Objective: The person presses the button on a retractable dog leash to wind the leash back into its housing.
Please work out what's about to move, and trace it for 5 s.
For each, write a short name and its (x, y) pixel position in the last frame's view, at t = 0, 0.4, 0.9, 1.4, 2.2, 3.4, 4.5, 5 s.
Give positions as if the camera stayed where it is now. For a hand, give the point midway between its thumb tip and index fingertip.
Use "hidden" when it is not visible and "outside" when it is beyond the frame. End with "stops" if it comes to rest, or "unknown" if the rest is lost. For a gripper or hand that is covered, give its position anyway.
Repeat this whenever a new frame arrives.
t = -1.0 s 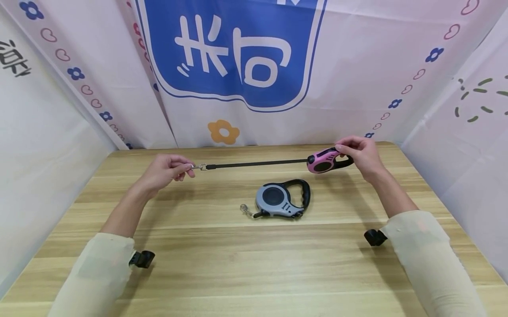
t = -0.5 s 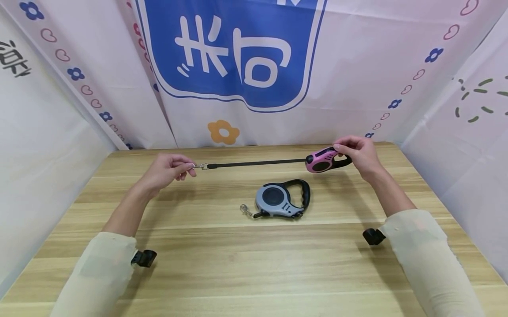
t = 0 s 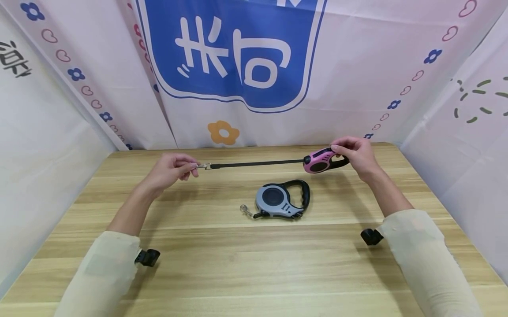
pink retractable dog leash: (324, 160) (323, 161) (321, 160) (318, 160) (317, 162) (310, 162) (306, 163) (305, 164)
left hand: (191, 165) (190, 166) (192, 168) (192, 167) (193, 164) (194, 163) (202, 168) (203, 166)
right hand: (323, 147) (322, 147) (320, 146) (317, 147) (315, 150) (307, 153) (304, 153) (303, 154)

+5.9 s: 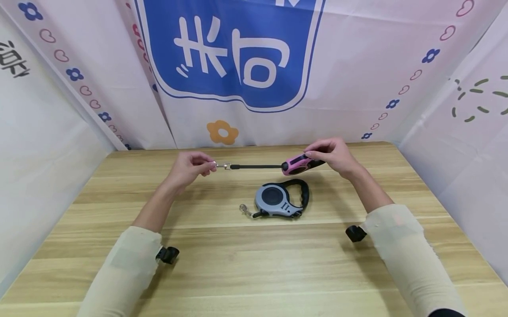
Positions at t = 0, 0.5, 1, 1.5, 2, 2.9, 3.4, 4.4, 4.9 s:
pink retractable dog leash: (301, 163) (300, 163) (298, 161) (295, 161) (292, 161) (291, 160) (287, 160) (283, 160) (282, 160)
left hand: (207, 164) (209, 163) (213, 163) (216, 161) (218, 162) (224, 162) (225, 161) (227, 162) (230, 162)
right hand: (299, 153) (299, 153) (296, 152) (294, 151) (291, 151) (289, 151) (286, 150) (281, 151) (280, 151)

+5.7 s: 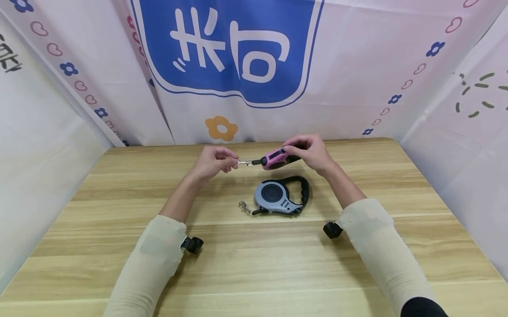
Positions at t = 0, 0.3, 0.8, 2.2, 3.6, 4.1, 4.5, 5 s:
left hand: (230, 160) (230, 161) (231, 161) (235, 167) (221, 162) (220, 163) stops
right hand: (278, 147) (279, 146) (277, 145) (279, 140) (281, 140) (283, 147) (284, 153) (283, 159)

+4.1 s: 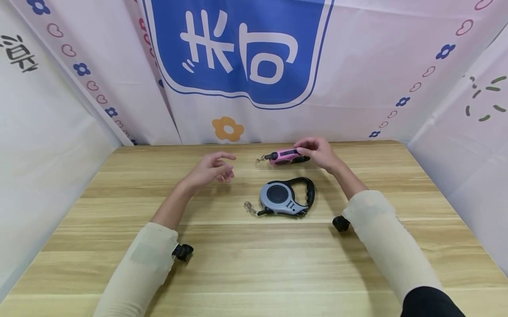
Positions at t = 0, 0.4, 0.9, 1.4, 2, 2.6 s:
left hand: (226, 163) (225, 163) (224, 165) (222, 167) (212, 170) (200, 174)
right hand: (289, 148) (290, 154) (289, 160) (288, 166) stops

